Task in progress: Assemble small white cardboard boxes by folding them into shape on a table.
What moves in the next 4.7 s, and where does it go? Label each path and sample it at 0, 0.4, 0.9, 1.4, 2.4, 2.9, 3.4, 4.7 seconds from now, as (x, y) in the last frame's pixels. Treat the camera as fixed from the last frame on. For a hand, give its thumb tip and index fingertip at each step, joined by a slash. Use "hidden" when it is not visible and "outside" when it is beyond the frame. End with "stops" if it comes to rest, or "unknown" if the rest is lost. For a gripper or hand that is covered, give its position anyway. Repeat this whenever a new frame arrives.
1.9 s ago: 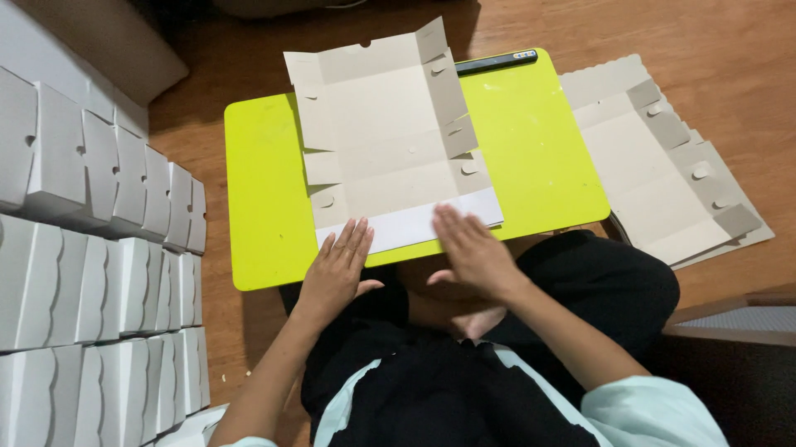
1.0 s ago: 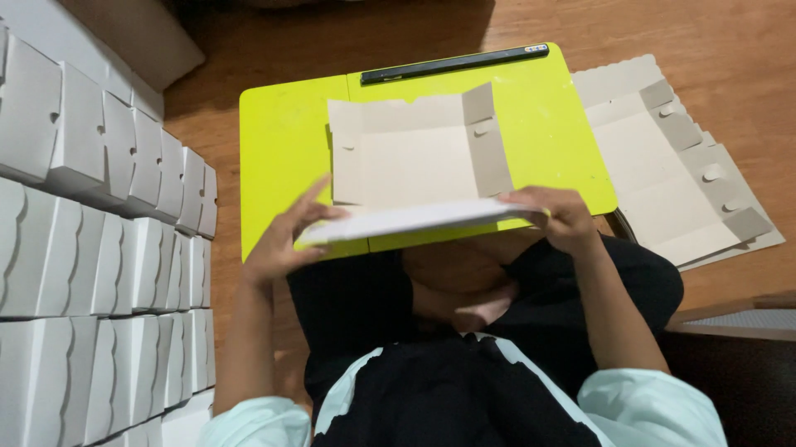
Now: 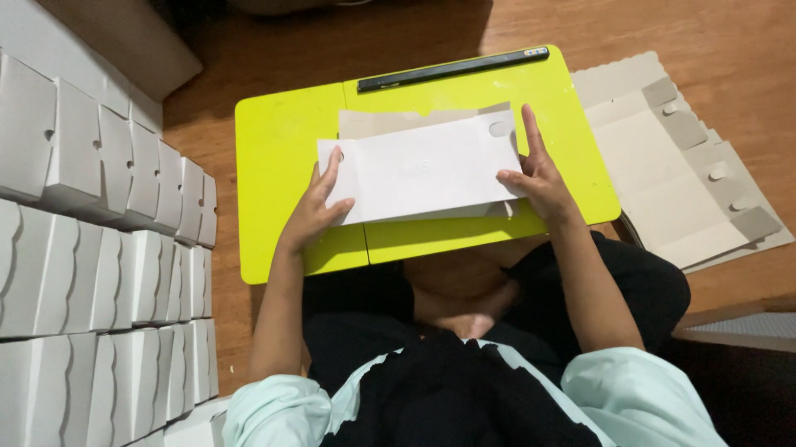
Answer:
white cardboard box blank: (420, 164) (422, 158) (423, 151) (428, 142) (425, 141) (427, 136) (427, 108) (404, 117)
left hand: (356, 203)/(336, 152) (357, 202)/(352, 155) (355, 169)/(335, 126) (372, 175)/(357, 138) (416, 211)/(412, 172) (368, 145)/(325, 86) (365, 99)/(356, 56) (435, 211)/(437, 206)
right hand: (502, 174)/(530, 106) (501, 175)/(488, 147) (492, 164)/(491, 128) (490, 168)/(487, 134) (439, 211)/(445, 166) (529, 112)/(543, 89) (506, 71)/(523, 29) (500, 189)/(496, 172)

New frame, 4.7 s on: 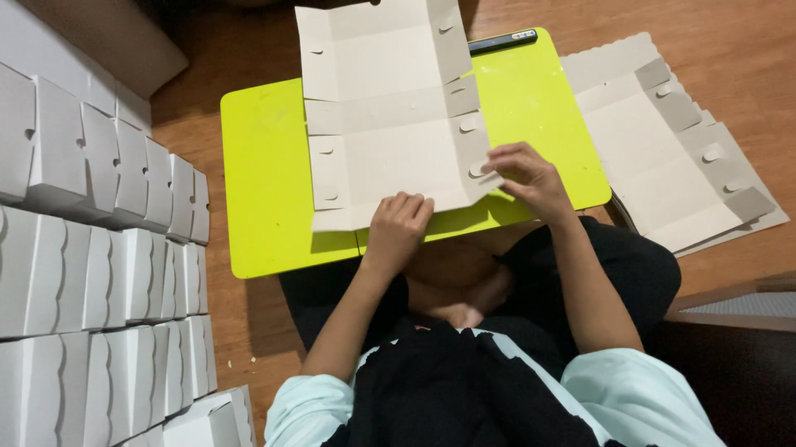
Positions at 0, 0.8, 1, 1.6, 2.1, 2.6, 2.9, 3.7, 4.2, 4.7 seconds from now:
white cardboard box blank: (392, 114) (377, 109) (373, 104) (366, 105) (380, 118) (377, 124) (378, 121) (374, 117) (359, 106) (357, 104)
left hand: (427, 211)/(429, 206) (441, 192)/(436, 193) (407, 188)/(401, 175) (347, 212)/(328, 212) (354, 209)/(346, 200) (336, 200)/(336, 183) (329, 192)/(299, 168) (344, 185)/(344, 170) (326, 171)/(326, 183) (323, 144)/(320, 129)
right hand: (493, 186)/(488, 169) (462, 178)/(469, 156) (469, 171)/(472, 168) (456, 187)/(464, 154) (461, 172)/(460, 155) (453, 160)/(454, 166) (458, 164)/(456, 169) (455, 165)/(454, 171) (445, 150)/(451, 153) (438, 137)/(452, 159)

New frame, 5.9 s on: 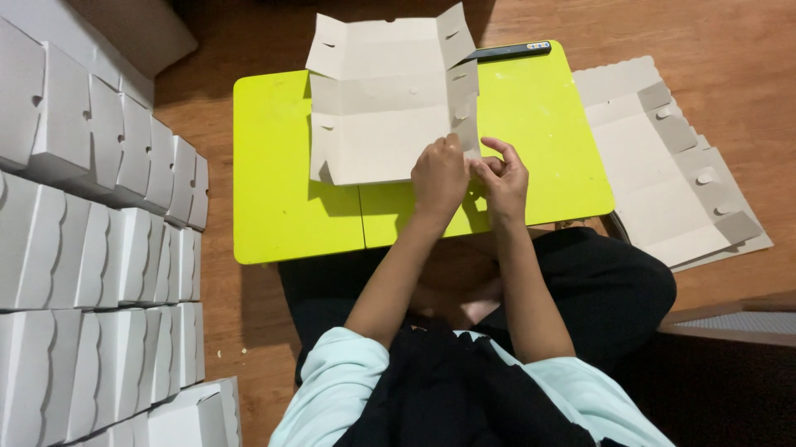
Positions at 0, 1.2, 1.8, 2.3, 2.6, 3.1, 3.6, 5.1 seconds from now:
white cardboard box blank: (393, 99) (403, 103) (404, 101) (405, 104) (407, 101) (410, 106) (408, 106) (401, 106)
right hand: (474, 162)/(485, 141) (469, 156)/(479, 143) (470, 159)/(478, 145) (474, 161)/(482, 147) (468, 159)/(480, 145) (465, 158)/(482, 136) (471, 156)/(481, 145) (473, 153)/(471, 149)

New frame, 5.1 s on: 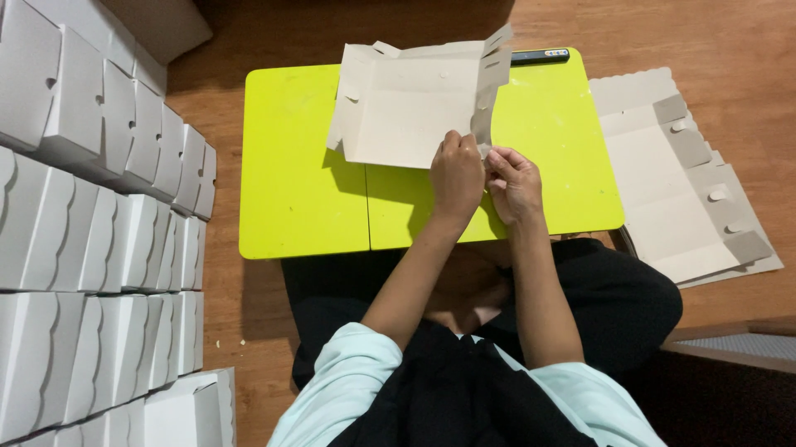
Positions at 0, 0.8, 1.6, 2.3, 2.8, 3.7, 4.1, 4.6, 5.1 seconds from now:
left hand: (471, 149)/(472, 147) (479, 153)/(475, 149) (475, 147)/(474, 143) (486, 151)/(483, 142) (498, 162)/(503, 114) (371, 173)/(361, 146) (389, 178)/(387, 174) (396, 175)/(398, 180) (396, 173)/(396, 180)
right hand: (488, 153)/(486, 149) (478, 154)/(480, 159) (489, 146)/(484, 154) (487, 148)/(484, 150) (490, 150)/(487, 148) (505, 147)/(501, 145) (427, 167)/(433, 150) (411, 169)/(414, 169) (415, 165)/(415, 158)

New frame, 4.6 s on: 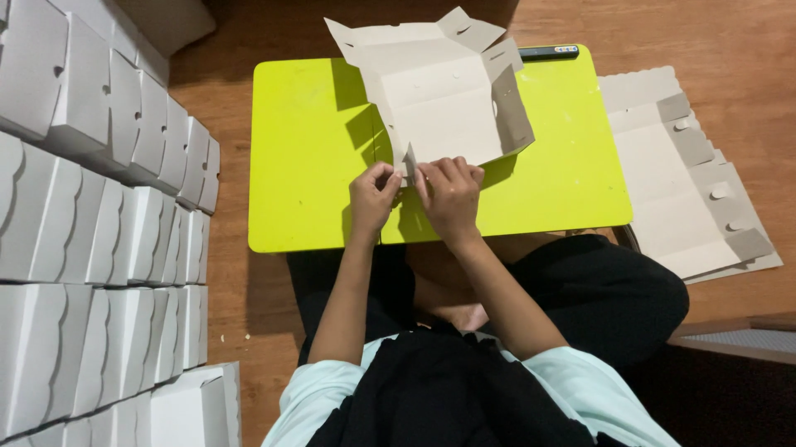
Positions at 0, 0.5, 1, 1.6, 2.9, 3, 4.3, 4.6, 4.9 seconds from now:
left hand: (401, 174)/(403, 180) (400, 173)/(400, 179) (401, 170)/(398, 179) (412, 167)/(402, 180) (411, 165)/(404, 171) (411, 165)/(405, 171) stops
right hand: (417, 169)/(420, 169) (421, 165)/(421, 158) (418, 166)/(418, 157) (412, 171)/(414, 162) (410, 167)/(411, 161) (410, 168)/(412, 159) (415, 162)/(414, 157) stops

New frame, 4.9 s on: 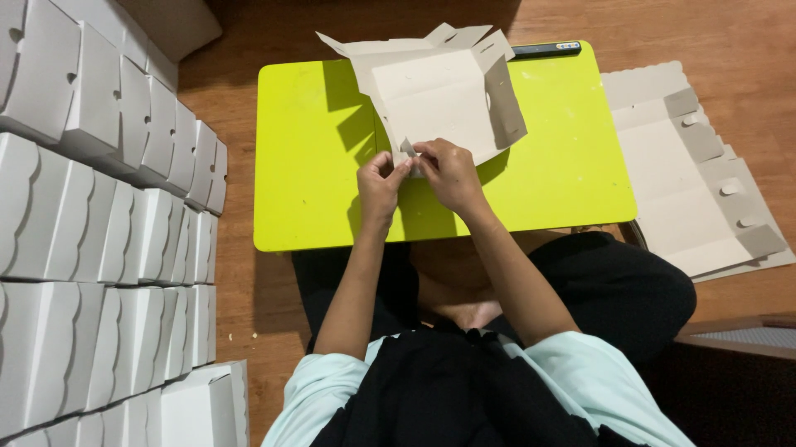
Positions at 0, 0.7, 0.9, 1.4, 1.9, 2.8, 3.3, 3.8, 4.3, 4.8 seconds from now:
white cardboard box blank: (434, 96) (441, 92) (444, 90) (465, 95) (448, 89) (445, 88) (437, 81) (435, 88) (434, 88) (443, 91)
left hand: (415, 160)/(410, 166) (412, 157)/(409, 158) (413, 157)/(416, 157) (399, 165)/(405, 144) (403, 73)/(391, 70) (384, 91)/(384, 53) (387, 93)/(376, 46) (379, 74)/(388, 67) (375, 67)/(389, 51) (439, 18)/(462, 12)
right hand: (417, 159)/(412, 152) (421, 151)/(420, 155) (416, 156)/(417, 158) (402, 166)/(398, 162) (427, 169)/(394, 144) (513, 83)/(503, 51) (510, 87)/(496, 61) (507, 74)/(498, 60) stops

